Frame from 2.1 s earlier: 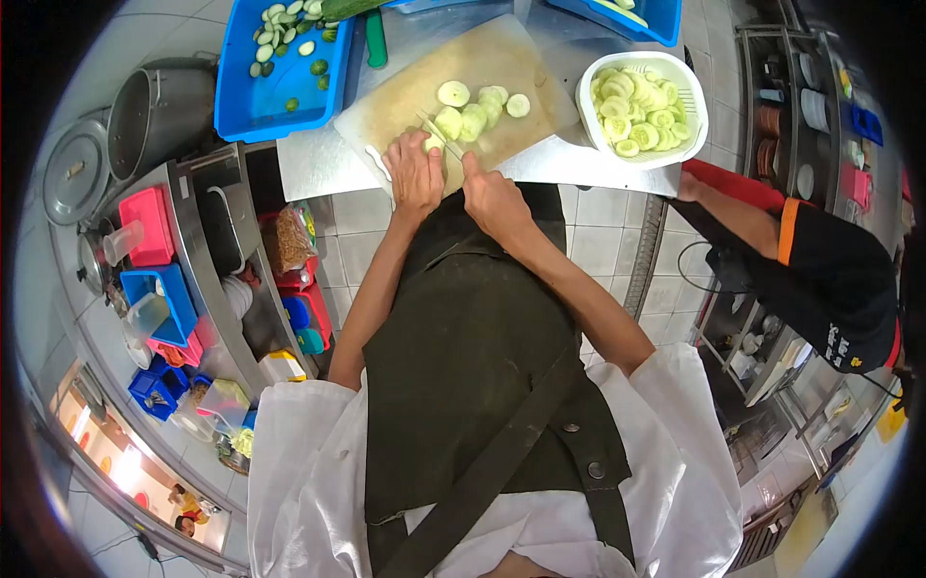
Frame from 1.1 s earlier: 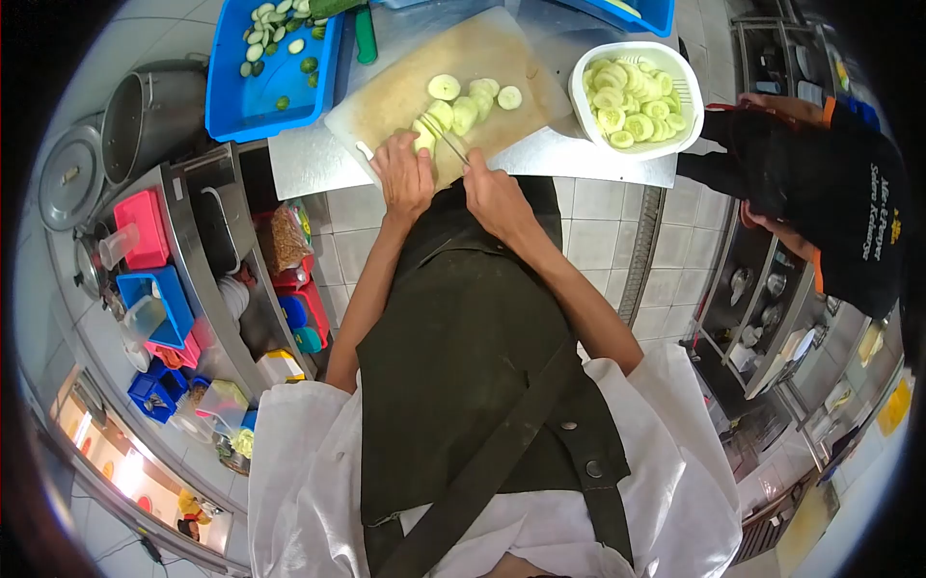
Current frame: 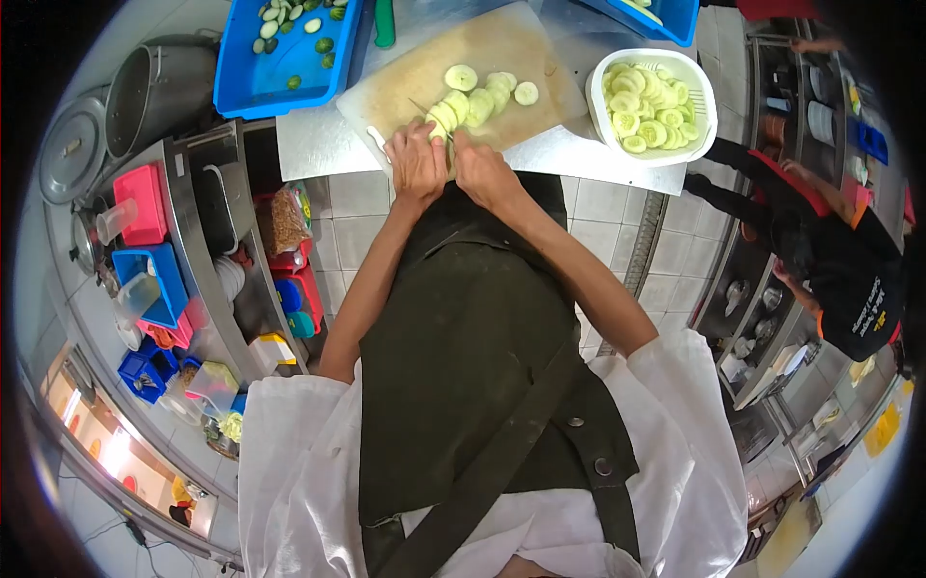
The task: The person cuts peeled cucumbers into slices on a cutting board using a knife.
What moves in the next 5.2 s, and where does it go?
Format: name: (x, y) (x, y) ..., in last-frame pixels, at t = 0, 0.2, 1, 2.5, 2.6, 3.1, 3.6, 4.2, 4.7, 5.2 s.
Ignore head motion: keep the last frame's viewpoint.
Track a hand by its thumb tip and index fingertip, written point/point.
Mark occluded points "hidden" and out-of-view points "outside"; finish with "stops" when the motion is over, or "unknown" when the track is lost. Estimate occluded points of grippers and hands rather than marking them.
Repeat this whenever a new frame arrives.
blue-handled knife: (446, 131) (464, 154) (455, 143) (520, 185) (531, 179) (610, 173) (721, 257) (524, 39) (534, 45) (534, 45)
short peeled cucumber piece: (433, 131) (435, 133) (434, 140) (429, 139) (424, 138) (445, 155) (786, 112) hidden hidden hidden
bunch of cucumber slices: (470, 101) (470, 101) (470, 101) (470, 101) (470, 101) (470, 101) (470, 101) (474, 101) (450, 100) (454, 88)
left hand: (438, 139)/(430, 124) (437, 136)/(429, 120) (438, 148)/(428, 133) (434, 147)/(422, 120) (437, 147)/(419, 121) (468, 128)/(442, 97) (772, 135)/(783, 91) (496, 136)/(455, 70) (476, 120)/(463, 68) (468, 103)/(465, 56)
right hand: (461, 159)/(465, 149) (483, 183)/(489, 176) (467, 166)/(475, 161) (532, 210)/(540, 210) (541, 205)/(548, 204) (612, 203)/(615, 192) (711, 252)/(711, 252) (534, 81)/(535, 49) (465, 112)/(449, 68) (471, 96)/(462, 64)

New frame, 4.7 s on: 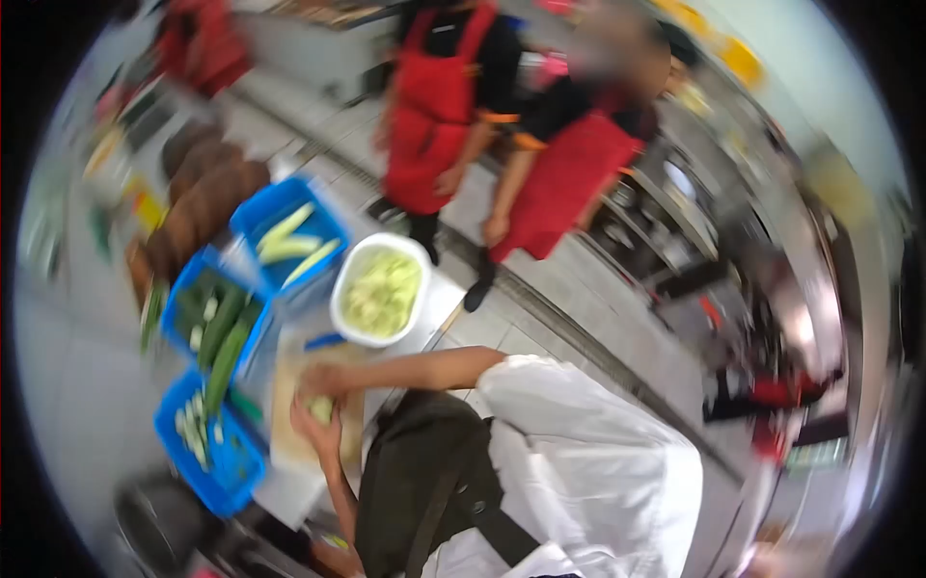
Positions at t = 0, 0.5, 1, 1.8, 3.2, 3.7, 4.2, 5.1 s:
bunch of cucumber slices: (320, 407) (312, 402) (311, 402) (371, 298) hidden hidden hidden hidden
round cucumber end slice: (336, 368) (336, 368) (336, 368) (336, 368) (355, 370) (403, 297) (439, 217) hidden
left hand: (337, 405)/(300, 391) (325, 402)/(295, 383) (326, 402)/(301, 384) (378, 318)/(362, 284) (363, 378)/(344, 354) (325, 368)/(300, 352) (332, 346)/(310, 328) (313, 411)/(281, 415)
right hand: (336, 404)/(301, 392) (322, 397)/(298, 389) (322, 409)/(295, 387) (362, 312)/(354, 285) (334, 353)/(330, 362) (387, 284)/(397, 293) (437, 204)/(434, 214) (298, 266)/(293, 236)

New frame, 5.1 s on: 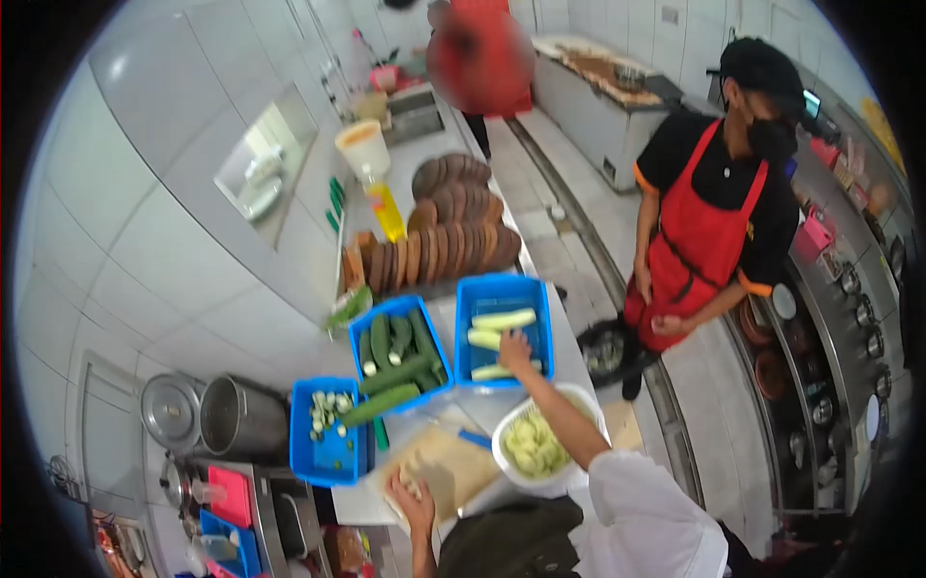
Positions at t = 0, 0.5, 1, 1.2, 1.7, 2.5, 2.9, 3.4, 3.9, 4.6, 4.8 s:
whole peeled cucumber: (492, 340) (494, 340) (446, 394) (418, 483) (426, 487) (429, 491) (428, 491) (430, 488) (443, 486) (433, 480) (435, 479)
left hand: (422, 482)/(396, 467) (412, 492)/(386, 477) (406, 468)/(404, 451) (403, 464)/(410, 461) (441, 489)/(420, 477) (443, 493)/(429, 476) (442, 493)/(429, 477) (443, 489)/(433, 474) (461, 488)/(459, 470) (430, 472)/(432, 467) (432, 471)/(433, 468)
right hand: (496, 358)/(506, 329) (500, 359)/(507, 330) (456, 416)/(462, 392) (444, 456)/(451, 435) (473, 477)/(473, 454) (470, 485)/(474, 459) (470, 476)/(479, 454) (470, 474)/(477, 458) (484, 505)/(490, 486) (470, 465)/(484, 440) (473, 460)/(489, 434)

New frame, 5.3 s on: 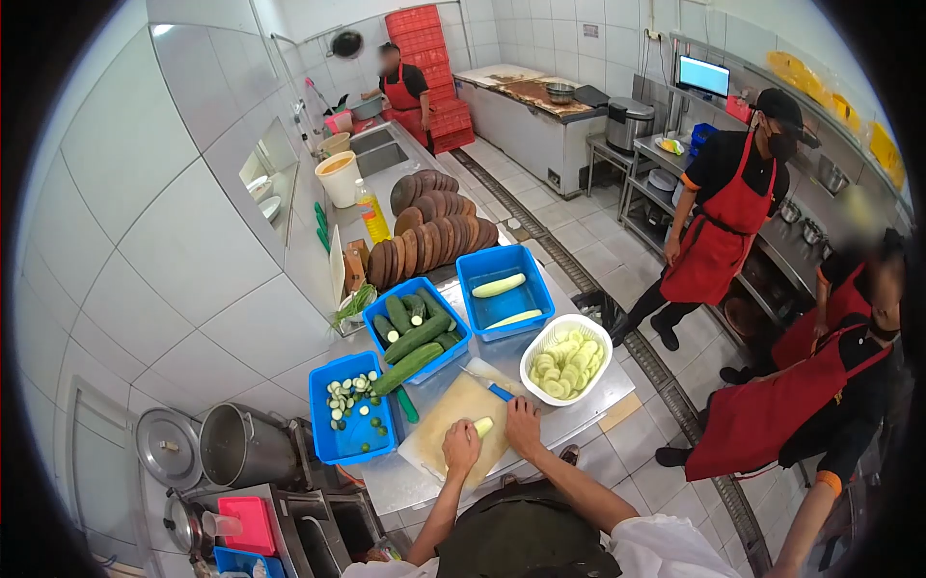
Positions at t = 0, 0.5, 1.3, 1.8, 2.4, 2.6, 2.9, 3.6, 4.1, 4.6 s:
blue-handled knife: (492, 387) (493, 392) (505, 407) (513, 416) (495, 424) (493, 422) stops
right hand: (511, 415)/(513, 403) (512, 421)/(517, 407) (509, 435)/(524, 409) (514, 428)/(523, 422) (502, 440)/(504, 434) (505, 445)/(508, 438) (495, 443)/(499, 440) stops

